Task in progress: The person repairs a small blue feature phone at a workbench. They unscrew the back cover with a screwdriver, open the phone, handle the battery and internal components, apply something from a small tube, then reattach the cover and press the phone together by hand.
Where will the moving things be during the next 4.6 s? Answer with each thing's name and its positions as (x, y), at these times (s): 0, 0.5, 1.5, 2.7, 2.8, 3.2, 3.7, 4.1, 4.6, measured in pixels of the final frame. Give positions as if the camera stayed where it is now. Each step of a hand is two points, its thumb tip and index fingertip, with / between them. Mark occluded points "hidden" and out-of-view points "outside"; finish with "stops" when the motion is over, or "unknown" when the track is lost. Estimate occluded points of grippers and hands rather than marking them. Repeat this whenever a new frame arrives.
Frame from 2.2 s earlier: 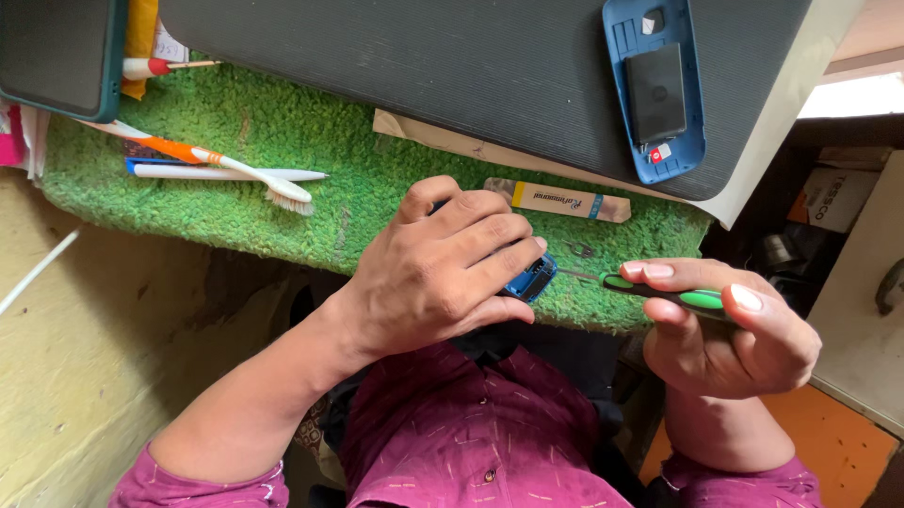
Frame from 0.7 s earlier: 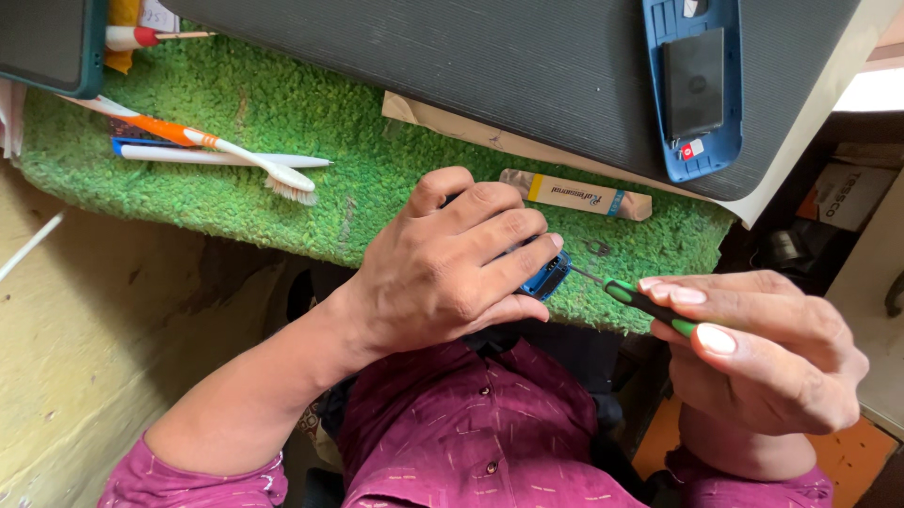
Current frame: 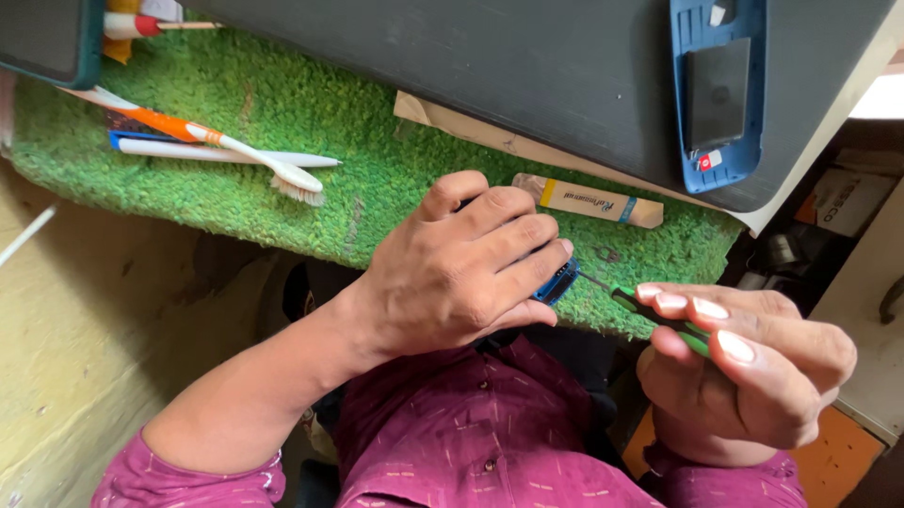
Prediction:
small blue feature phone: (557, 281) (557, 282) (558, 282) (569, 282) (570, 283) (566, 284) (564, 282) (563, 283) (574, 290)
green and black screwdriver: (661, 319) (664, 311) (672, 315) (665, 322) (670, 305) (671, 307) (667, 308) (674, 303) (808, 312)
left hand: (544, 317)/(561, 245) (544, 316)/(562, 247) (545, 319)/(562, 248) (568, 312)/(551, 249) (574, 308)/(554, 246) (545, 325)/(554, 253) stops
right hand: (666, 304)/(729, 316) (685, 349)/(747, 332) (664, 320)/(747, 337) (656, 313)/(730, 329) (671, 323)/(733, 318) (675, 328)/(745, 338) (689, 351)/(729, 318) (694, 317)/(775, 308) (861, 348)/outside

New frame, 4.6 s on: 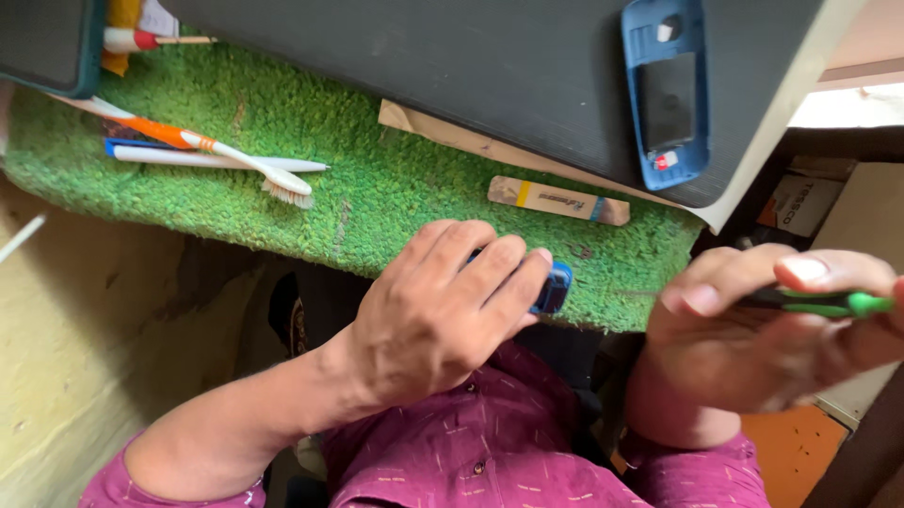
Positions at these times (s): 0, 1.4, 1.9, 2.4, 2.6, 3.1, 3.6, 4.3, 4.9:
small blue feature phone: (552, 286) (488, 239) (527, 271) (521, 268) (525, 266) (531, 273) (482, 268) (468, 268) (469, 261)
green and black screwdriver: (763, 299) (601, 294) (631, 274) (683, 239) (711, 258) (708, 294) (568, 294) (557, 319) (556, 318)
left hand: (522, 319)/(539, 255) (507, 306)/(546, 283) (516, 296)/(563, 269) (519, 299)/(524, 239) (508, 288)/(516, 231) (502, 269)/(518, 244) (517, 301)/(533, 270) (503, 313)/(516, 299) (499, 315)/(519, 294)
right hand: (809, 328)/(891, 274) (571, 295)/(564, 281) (582, 270)/(570, 262) (678, 256)/(682, 200) (712, 263)/(761, 240) (695, 284)/(736, 277) (535, 300)/(551, 274) (524, 309)/(542, 292) (527, 310)/(540, 287)

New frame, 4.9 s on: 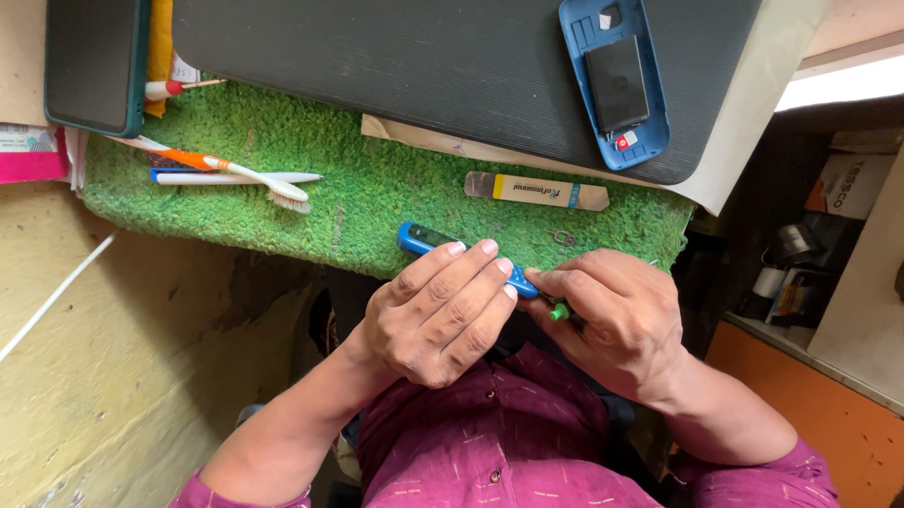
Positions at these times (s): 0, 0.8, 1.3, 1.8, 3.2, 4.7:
small blue feature phone: (466, 258) (468, 258) (468, 258) (468, 256) (460, 257) (432, 189)
green and black screwdriver: (558, 310) (557, 312) (560, 311) (583, 274) (574, 294) (630, 269)
left hand: (494, 307)/(511, 285) (506, 305)/(522, 282) (496, 289)/(513, 268) (502, 289)/(518, 268) (510, 309)/(515, 295) (548, 234)/(548, 212)
right hand: (531, 305)/(539, 281) (536, 303)/(541, 279) (535, 306)/(536, 276) (550, 291)/(555, 278) (541, 297)/(552, 289) (646, 271)/(709, 267)

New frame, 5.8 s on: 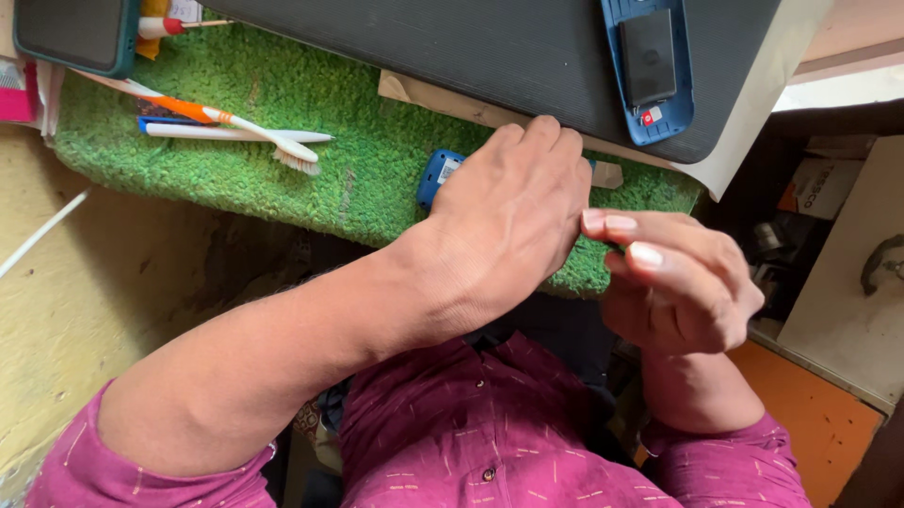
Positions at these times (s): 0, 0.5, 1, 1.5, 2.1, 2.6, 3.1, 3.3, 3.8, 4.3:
green and black screwdriver: (619, 247) (623, 239) (618, 245) (628, 228) (636, 227) (622, 227) (632, 226) (631, 225) (630, 220) (609, 223)
left hand: (562, 228)/(558, 197) (561, 206)/(552, 189) (559, 204)/(555, 184) (561, 209)/(559, 191) (540, 224)/(545, 185) (536, 222)/(543, 186) (536, 217)/(545, 179) (539, 218)/(545, 181) (538, 217)/(545, 178) (559, 195)/(559, 175)
right hand: (618, 239)/(651, 236) (625, 245)/(670, 236) (620, 276)/(660, 252) (639, 244)/(662, 228) (649, 241)/(679, 209) (634, 229)/(677, 221) (637, 236)/(689, 209) (650, 239)/(687, 209) (642, 225)/(689, 206) (655, 243)/(665, 200)

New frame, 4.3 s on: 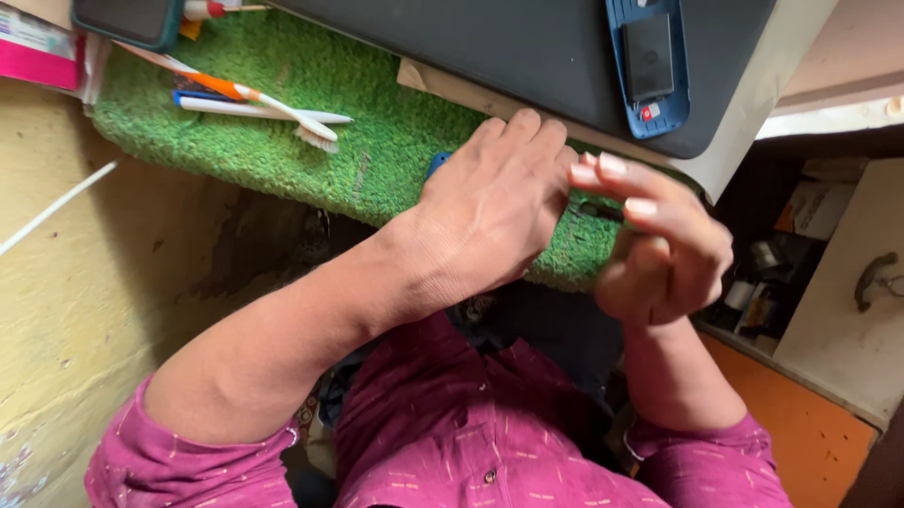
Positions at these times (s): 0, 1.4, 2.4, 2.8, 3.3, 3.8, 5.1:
small blue feature phone: (438, 164) (434, 163) (433, 171) (432, 172) (432, 172) (435, 173) (433, 198)
green and black screwdriver: (607, 212) (628, 213) (624, 227) (620, 220) (619, 218) (633, 214) (656, 289)
left hand: (561, 192)/(562, 174) (524, 218)/(544, 177) (542, 211)/(548, 180) (533, 215)/(549, 179) (530, 216)/(548, 182) (532, 222)/(550, 188) (553, 226)/(547, 202)
right hand: (651, 230)/(661, 191) (641, 224)/(680, 191) (621, 224)/(660, 205) (617, 226)/(670, 209) (624, 232)/(669, 194) (657, 230)/(696, 189) (678, 332)/(746, 314)

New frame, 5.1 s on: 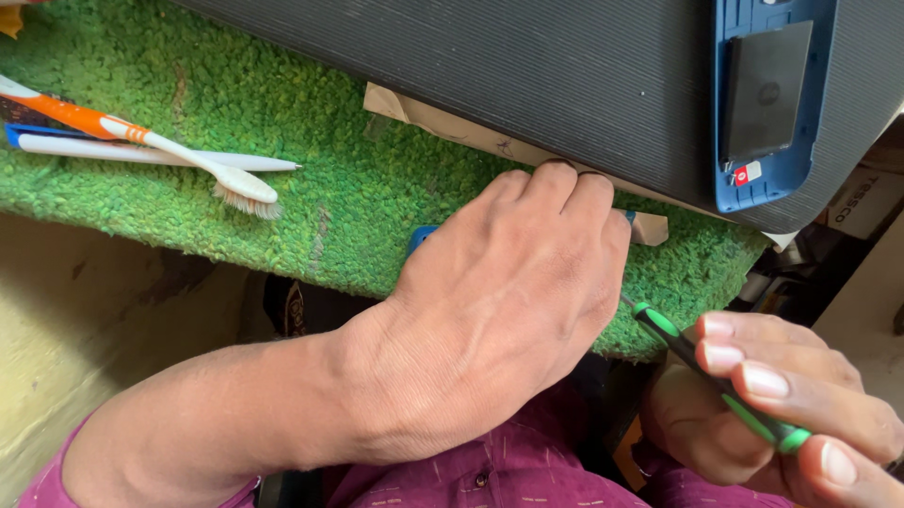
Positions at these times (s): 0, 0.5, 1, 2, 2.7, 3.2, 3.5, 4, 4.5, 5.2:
green and black screwdriver: (699, 363) (698, 357) hidden hidden (641, 276) (655, 294) (649, 296) (651, 292) (653, 294) (726, 346)
left hand: (577, 284)/(570, 248) (579, 286)/(573, 247) (584, 275)/(574, 247) (545, 270)/(595, 209) (557, 281)/(572, 233) (567, 275)/(569, 239) (573, 271)/(571, 237) (571, 274)/(572, 240) (581, 270)/(577, 240) (596, 265)/(579, 246)
right hand: (726, 426)/(818, 421) (719, 382)/(815, 404) (510, 413)/(483, 398) (481, 452)/(464, 418) outside/(788, 363) outside/(811, 399) outside/(805, 397) outside/(814, 382) outside/(817, 392) (800, 354)/(822, 312)

